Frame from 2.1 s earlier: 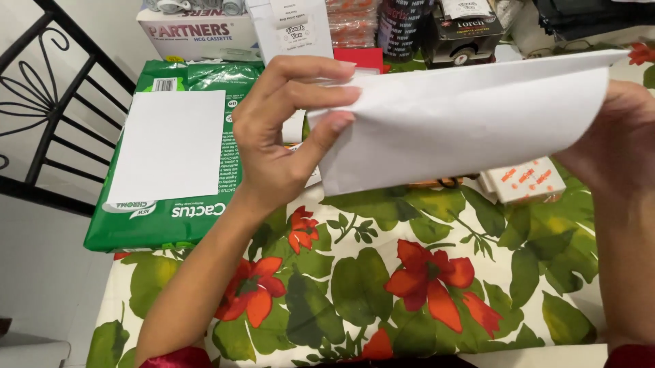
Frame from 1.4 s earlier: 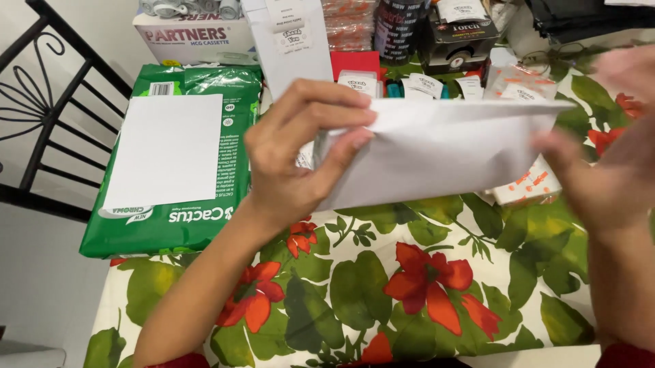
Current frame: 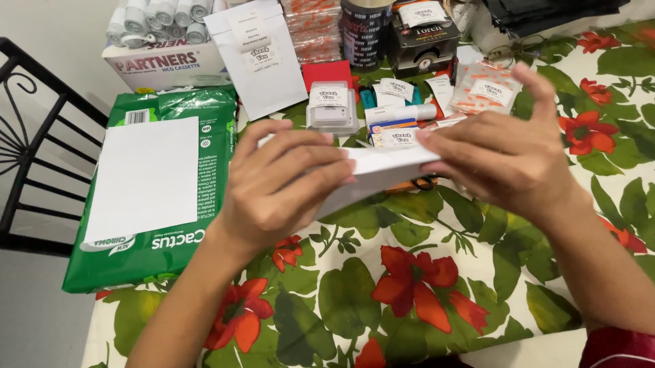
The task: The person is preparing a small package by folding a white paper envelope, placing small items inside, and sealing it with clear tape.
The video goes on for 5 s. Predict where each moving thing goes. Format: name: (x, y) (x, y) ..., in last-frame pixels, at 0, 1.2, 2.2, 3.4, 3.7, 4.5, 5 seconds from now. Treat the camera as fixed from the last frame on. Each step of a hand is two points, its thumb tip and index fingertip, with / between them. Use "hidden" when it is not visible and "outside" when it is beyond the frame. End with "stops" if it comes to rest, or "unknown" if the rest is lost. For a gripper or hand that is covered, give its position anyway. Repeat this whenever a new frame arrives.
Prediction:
white paper envelope with thank-you sticker: (381, 171) (394, 133) (450, 118) (434, 91) (402, 111) (355, 169) (354, 182)
left hand: (356, 176)/(349, 166) (336, 195)/(348, 194) (352, 235)/(334, 148) (353, 179)/(346, 169) (351, 171)/(345, 167) (312, 188)/(310, 190) (282, 171)/(283, 174)
right hand: (420, 167)/(422, 142) (537, 81)/(496, 84) (537, 123)/(586, 17) (561, 135)/(601, 55) (515, 125)/(547, 43) (477, 157)/(465, 153) (530, 124)/(494, 101)

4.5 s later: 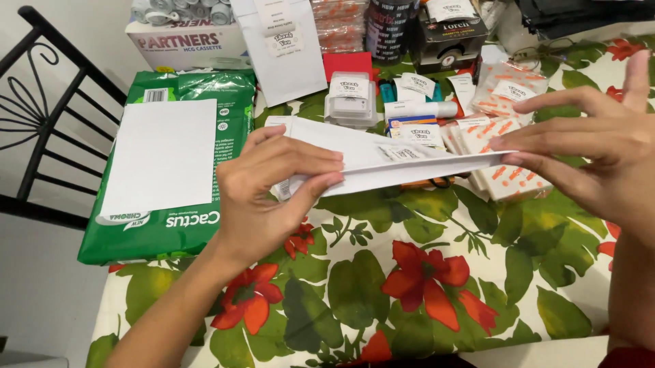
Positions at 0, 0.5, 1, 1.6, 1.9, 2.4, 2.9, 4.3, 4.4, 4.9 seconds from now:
white paper envelope with thank-you sticker: (384, 158) (387, 169) (381, 151) (370, 162) (360, 152) (402, 167) (378, 179) (376, 155) (358, 173) (351, 153)
left hand: (341, 174)/(339, 175) (316, 153)/(315, 157) (295, 149)/(294, 157) (330, 166)/(324, 172) (282, 146)/(281, 155) (317, 174)/(313, 135) (304, 153)/(296, 145) (322, 171)/(316, 163) (328, 179)/(326, 174) (296, 161)/(286, 154)
right hand: (509, 154)/(495, 151) (569, 124)/(532, 98) (495, 128)/(486, 134) (441, 155)/(446, 123) (489, 135)/(501, 117) (490, 111)/(496, 101) (449, 152)/(458, 115) (430, 158)/(442, 132) (381, 192)/(390, 163) (415, 152)/(426, 150)

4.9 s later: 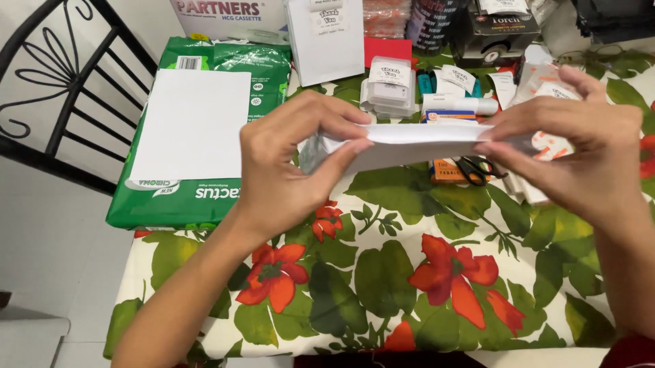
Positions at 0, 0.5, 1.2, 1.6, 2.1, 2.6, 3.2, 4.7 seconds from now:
white paper envelope with thank-you sticker: (420, 143) (403, 162) (393, 163) (414, 149) (402, 144) (407, 143) (413, 158) (301, 93)
left hand: (370, 144)/(361, 136) (381, 156)/(376, 146) (377, 146)/(368, 132) (383, 170)/(370, 114) (351, 118)/(347, 91) (345, 136)/(349, 134) (351, 131)/(356, 71) (197, 74)/(209, 71)
right hand: (479, 148)/(493, 148) (401, 173)/(403, 125) (411, 150)/(422, 150) (489, 158)/(489, 154) (470, 178)/(465, 170) (489, 176)/(483, 162) (481, 165)/(483, 162) (427, 85)/(419, 89)

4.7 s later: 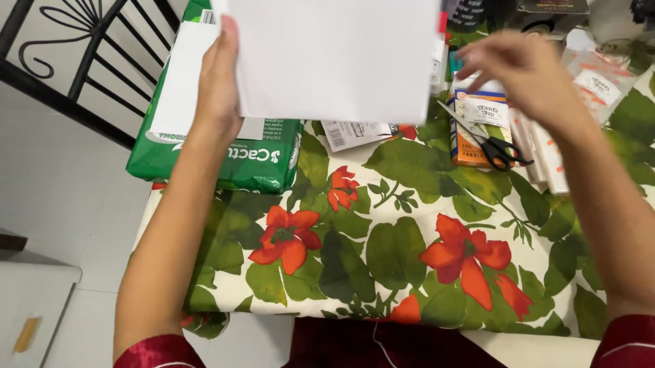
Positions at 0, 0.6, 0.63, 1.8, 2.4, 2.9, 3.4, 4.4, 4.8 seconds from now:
white paper envelope with thank-you sticker: (333, 56) (311, 78) (311, 78) (343, 102) (367, 91) (387, 142) (383, 163) (399, 161) (393, 172)
carded battery packs: (357, 132) (336, 166) (336, 166) (576, 108) hidden hidden (458, 222) (450, 195) (448, 186)
left hand: (230, 23)/(239, 25) (231, 45)/(270, 37) (232, 46)/(270, 37) (275, 68)/(313, 69) (298, 82)/(330, 90) (339, 118)/(367, 135) (350, 133)/(364, 151) (364, 136)/(381, 147) (374, 158)/(395, 159)
right hand: (467, 57)/(457, 61) (359, 121)/(353, 93) (360, 121)/(353, 93) (577, 171)/(599, 108) (596, 146)/(527, 109) (545, 139)/(507, 121) (472, 183)/(442, 176) (442, 162)/(433, 163) (444, 174)/(468, 166)

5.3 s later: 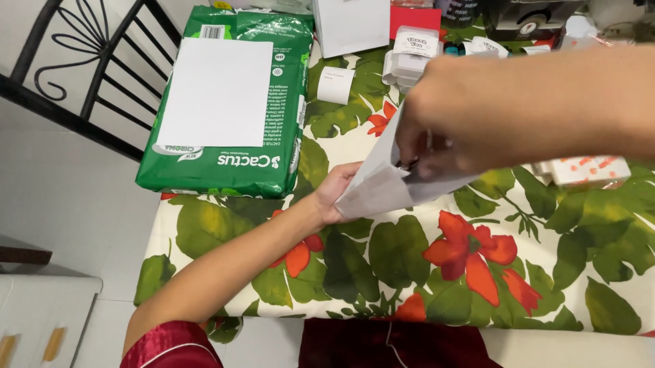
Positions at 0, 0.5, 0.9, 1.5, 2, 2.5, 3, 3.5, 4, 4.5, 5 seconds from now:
white paper envelope with thank-you sticker: (387, 182) (444, 161) (460, 145) (448, 112) (431, 116) (435, 121) (442, 108) (419, 128) (424, 115) (421, 125) (428, 130)
carded battery packs: (409, 164) (389, 181) (433, 147) hidden hidden hidden hidden hidden hidden hidden hidden
left hand: (370, 168)/(392, 172) (382, 176)/(404, 186) (342, 108)/(400, 126) (415, 120)/(411, 76) (392, 102)/(370, 96) (409, 93)/(404, 85) (429, 88)/(425, 79) (454, 66)/(441, 67) (388, 87)/(371, 73) (392, 89)/(388, 80) (392, 85)/(396, 70)
right hand: (431, 153)/(438, 166) (457, 192)/(418, 110) (434, 165)/(441, 129) (435, 144)/(459, 97) (483, 102)/(522, 83) (511, 94)/(534, 83) (495, 105)/(514, 82) (486, 117)/(502, 110) (484, 80)/(522, 60) (481, 90)/(487, 73) (490, 101)/(495, 73)

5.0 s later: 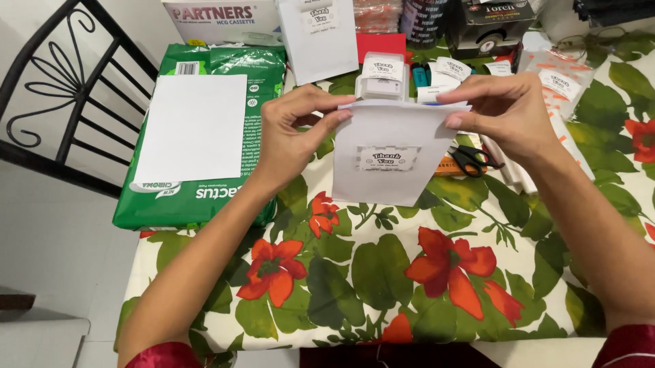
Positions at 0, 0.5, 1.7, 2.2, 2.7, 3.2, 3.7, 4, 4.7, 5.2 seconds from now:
white paper envelope with thank-you sticker: (389, 152) (389, 160) (390, 167) (390, 164) (388, 166) (389, 166) (376, 165) stops
left hand: (348, 114)/(350, 100) (350, 126)/(352, 112) (360, 129)/(362, 113) (360, 127)/(360, 120) (352, 127)/(357, 122) (352, 127)/(356, 125) (338, 127)/(340, 125) (335, 123)/(337, 125) (334, 131)/(342, 121) (326, 134)/(348, 123)
right hand: (445, 121)/(447, 95) (444, 122)/(455, 110) (454, 123)/(456, 127) (453, 127)/(443, 107) (424, 120)/(427, 114) (419, 122)/(424, 118) (395, 123)/(404, 116) (431, 118)/(438, 117) (427, 121)/(422, 107) (439, 125)/(437, 109)

